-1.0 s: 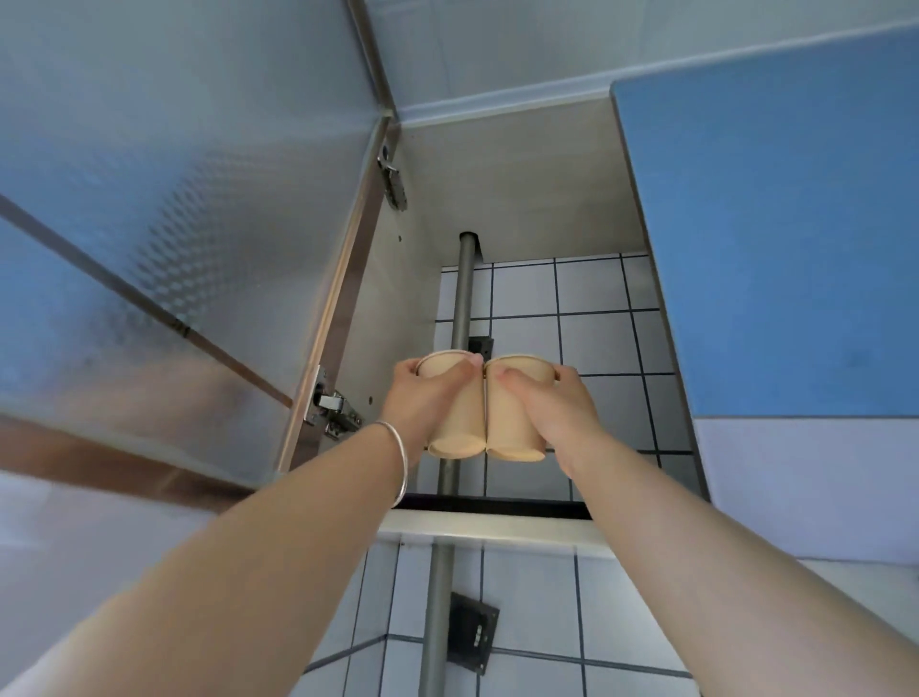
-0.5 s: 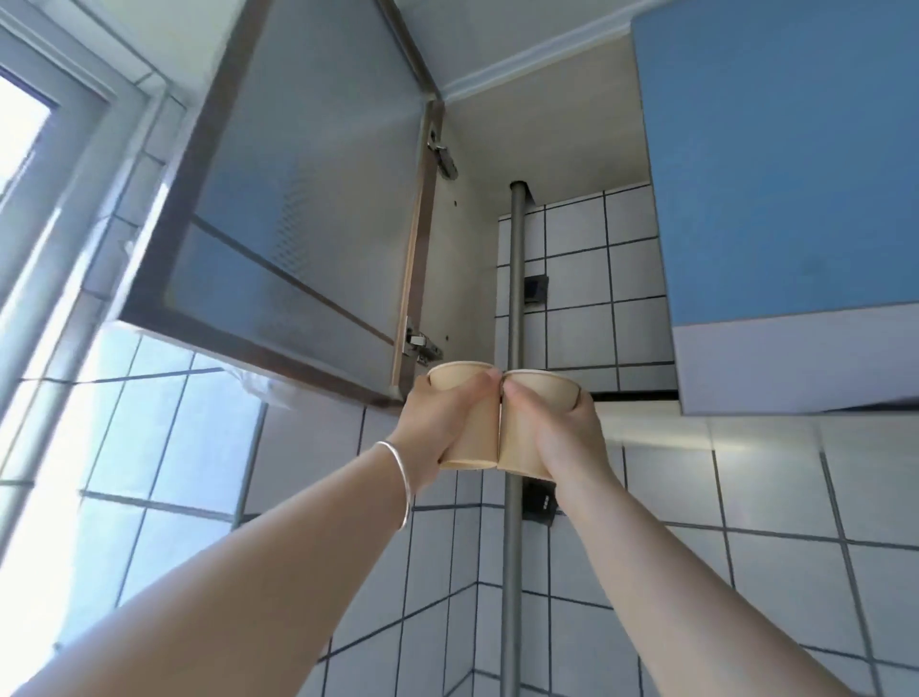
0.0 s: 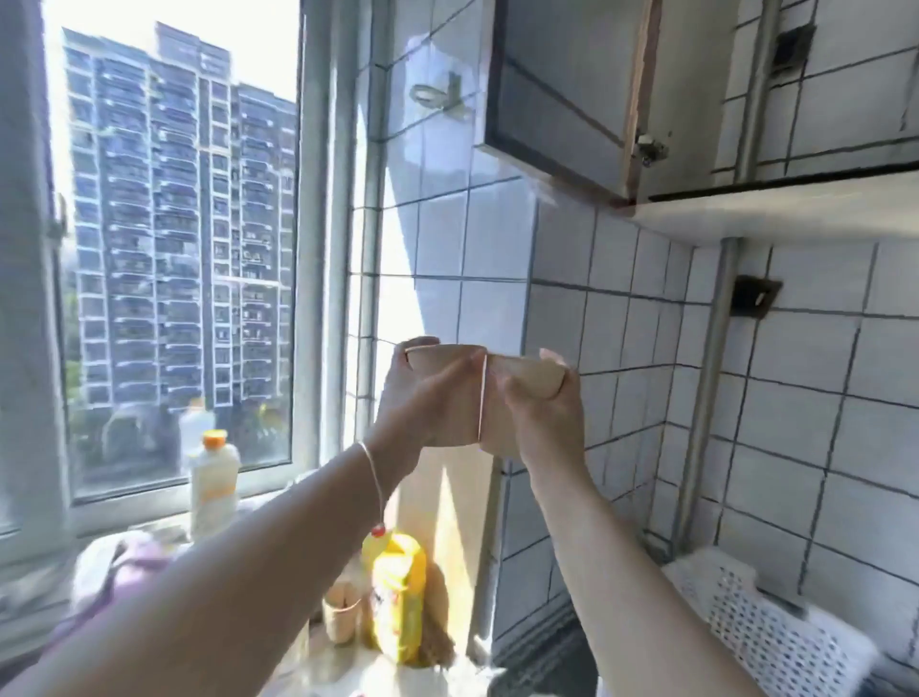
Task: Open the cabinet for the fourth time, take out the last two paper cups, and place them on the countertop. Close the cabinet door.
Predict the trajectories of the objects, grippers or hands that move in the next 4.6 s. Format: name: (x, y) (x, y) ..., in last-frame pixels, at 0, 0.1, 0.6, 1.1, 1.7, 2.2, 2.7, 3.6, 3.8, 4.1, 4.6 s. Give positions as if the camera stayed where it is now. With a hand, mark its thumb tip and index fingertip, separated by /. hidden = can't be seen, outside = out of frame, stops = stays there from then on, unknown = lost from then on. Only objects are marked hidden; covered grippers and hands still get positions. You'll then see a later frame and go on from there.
brown paper cup: (447, 394) (330, 457) hidden hidden hidden hidden hidden hidden hidden hidden hidden
brown paper cup: (517, 402) (411, 465) hidden hidden hidden hidden hidden hidden hidden hidden hidden
left hand: (484, 355)/(445, 343) (377, 411)/(338, 390) outside unknown
right hand: (493, 360)/(537, 343) (391, 423)/(437, 399) outside unknown

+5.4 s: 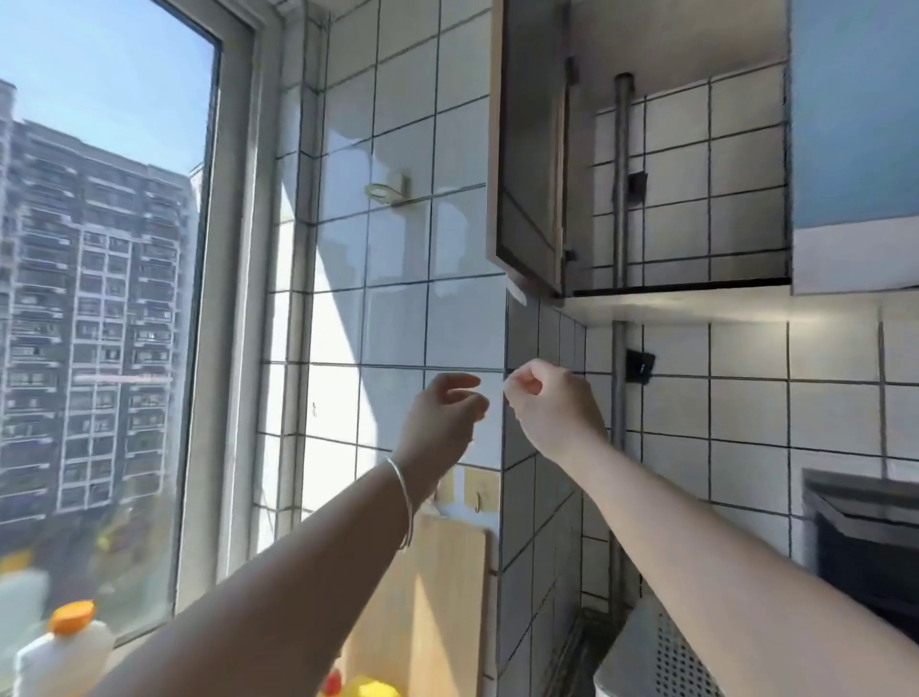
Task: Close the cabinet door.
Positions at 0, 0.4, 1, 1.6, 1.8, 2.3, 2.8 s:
blue cabinet door: (531, 144) (511, 159) (602, 149) (698, 162) (693, 168) (668, 197) (662, 211)
left hand: (482, 401)/(483, 381) (503, 304)/(486, 265) (607, 306)/(593, 262) (751, 317)/(748, 264) (761, 323)/(754, 275) (761, 327)/(752, 279) (756, 344)/(749, 300)
right hand: (510, 378)/(505, 387) (500, 274)/(517, 244) (579, 250)/(605, 217) (768, 295)/(799, 248) (776, 312)/(800, 256) (773, 325)/(799, 269) (781, 315)/(794, 269)

